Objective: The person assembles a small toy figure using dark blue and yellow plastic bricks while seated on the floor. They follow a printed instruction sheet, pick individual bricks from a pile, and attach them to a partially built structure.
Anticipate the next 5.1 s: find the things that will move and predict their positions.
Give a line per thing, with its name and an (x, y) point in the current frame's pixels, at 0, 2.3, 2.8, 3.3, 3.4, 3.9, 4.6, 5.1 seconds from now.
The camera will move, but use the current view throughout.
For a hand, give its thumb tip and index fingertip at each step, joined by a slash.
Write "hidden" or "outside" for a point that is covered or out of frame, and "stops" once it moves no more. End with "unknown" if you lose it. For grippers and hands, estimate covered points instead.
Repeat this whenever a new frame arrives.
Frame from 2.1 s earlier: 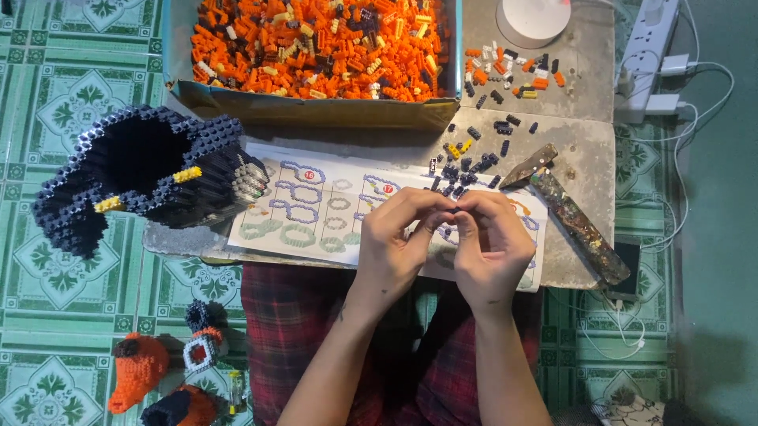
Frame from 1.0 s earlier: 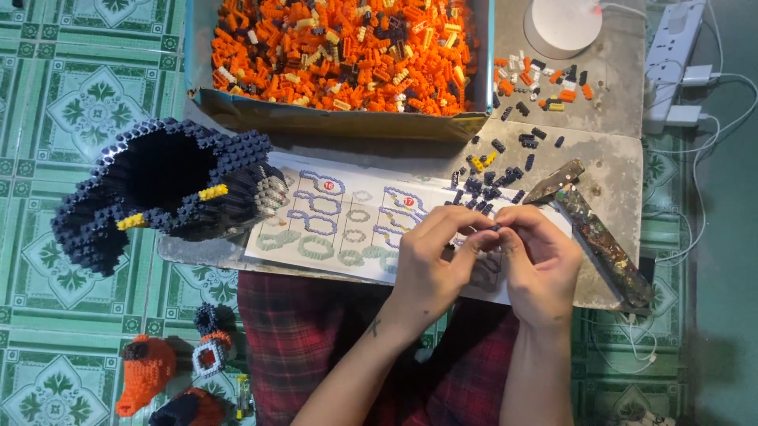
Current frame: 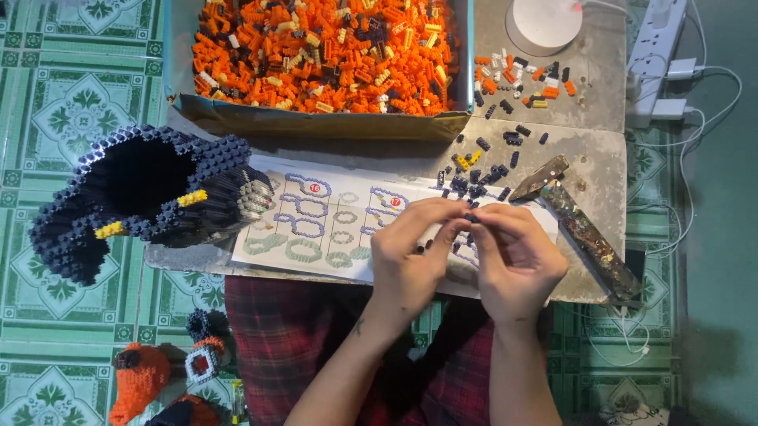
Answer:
small dark blue brick assembly: (471, 218) (429, 252) (429, 252) (429, 252) (429, 252) (426, 256) (391, 269) (389, 275)
left hand: (464, 220)/(468, 204) (420, 190)/(419, 187) (419, 193)/(420, 192) (425, 183)/(428, 181) (424, 186)/(432, 180) (424, 255)/(424, 241) (383, 272)/(389, 255) (376, 273)/(385, 256)

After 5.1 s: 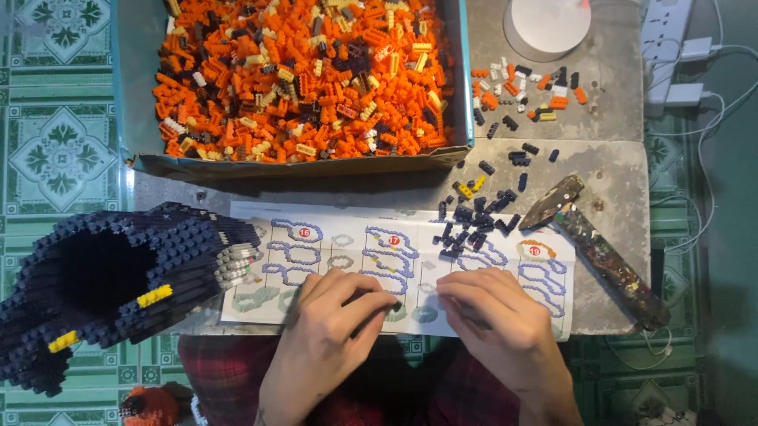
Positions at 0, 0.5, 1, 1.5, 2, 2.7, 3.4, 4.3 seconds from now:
small dark blue brick assembly: (396, 306) (398, 305) (412, 301) (418, 297) (419, 296) (416, 280) (413, 277) (415, 286)
left hand: (381, 317)/(391, 300) (400, 317)/(395, 297) (409, 316)/(409, 301) (409, 316)/(413, 302) (409, 313)/(411, 301) (413, 308)/(411, 305) (416, 310)/(409, 305) (407, 300)/(406, 302)
right hand: (444, 307)/(441, 290) (447, 309)/(441, 291) (437, 311)/(433, 298) (428, 310)/(425, 298) (428, 309)/(424, 297) (426, 302)/(423, 298) (435, 296)/(430, 302) (418, 298)/(413, 296)

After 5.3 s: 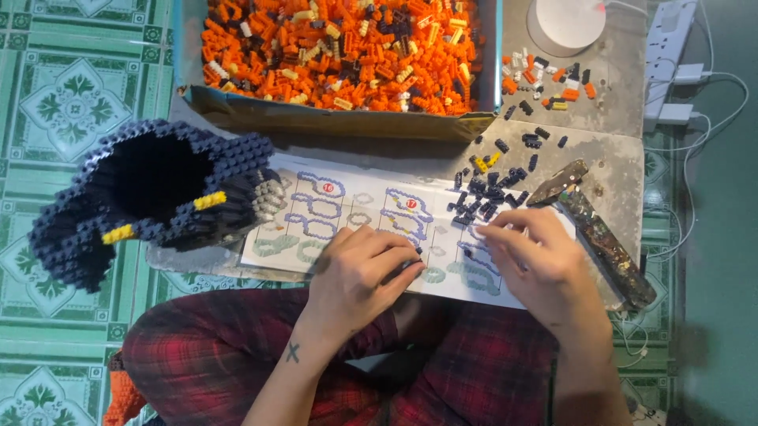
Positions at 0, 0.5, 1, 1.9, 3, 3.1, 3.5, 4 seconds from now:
small dark blue brick assembly: (418, 251) (416, 256) (420, 261) stops
right hand: (493, 235)/(480, 232) (466, 269)/(467, 258) (451, 279)/(441, 260) (433, 274)/(435, 266) (434, 276)/(432, 266) stops

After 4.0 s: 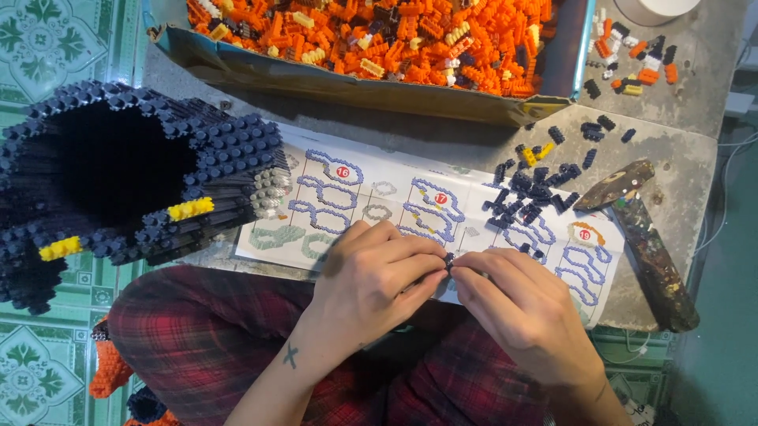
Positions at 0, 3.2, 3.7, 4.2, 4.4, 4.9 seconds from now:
dark blue brick: hidden (509, 228) (495, 244) (481, 261) (469, 262) hidden
right hand: (459, 288)/(459, 276) (515, 232)/(510, 226) (495, 275)/(503, 257) (493, 287)/(488, 262) (482, 280)/(483, 266) (479, 279)/(477, 266)

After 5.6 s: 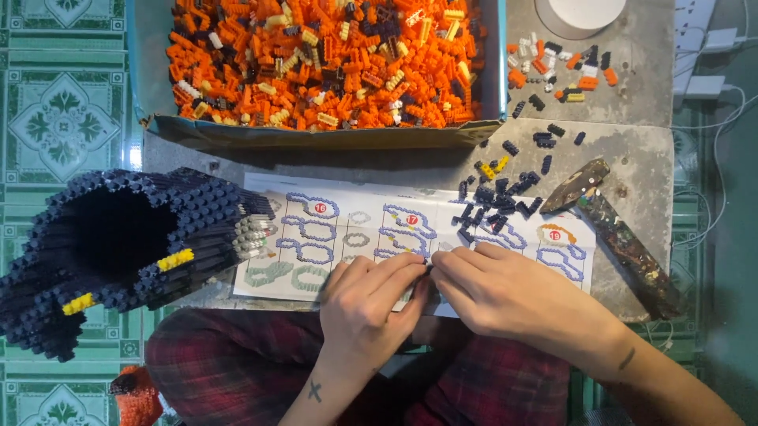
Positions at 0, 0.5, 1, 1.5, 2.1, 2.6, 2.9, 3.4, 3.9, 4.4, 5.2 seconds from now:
small dark blue brick assembly: (428, 265) (431, 270) (429, 268) (430, 268) (429, 269) (428, 265) (427, 264) (425, 257) (422, 256) (420, 254) (416, 251)
dark blue brick: hidden hidden hidden (467, 208) (447, 256) (427, 255) (425, 254) hidden hidden hidden hidden
left hand: (419, 280)/(422, 263) (419, 276)/(421, 263) (415, 276)/(420, 262) (415, 276)/(423, 261) (415, 275)/(422, 260) (413, 275)/(419, 259) (411, 276)/(417, 258) (411, 275)/(417, 257) (418, 268)/(419, 267) (385, 251)/(386, 259) (314, 233)/(340, 242)
right hand: (459, 289)/(447, 272) (462, 276)/(450, 261) (501, 234)/(486, 219) (480, 237)/(472, 218) (465, 278)/(455, 260) (442, 266)/(436, 254) (438, 270)/(431, 252) (442, 276)/(430, 257) (436, 270)/(432, 262) (439, 266)/(439, 255) (436, 268)/(435, 263)

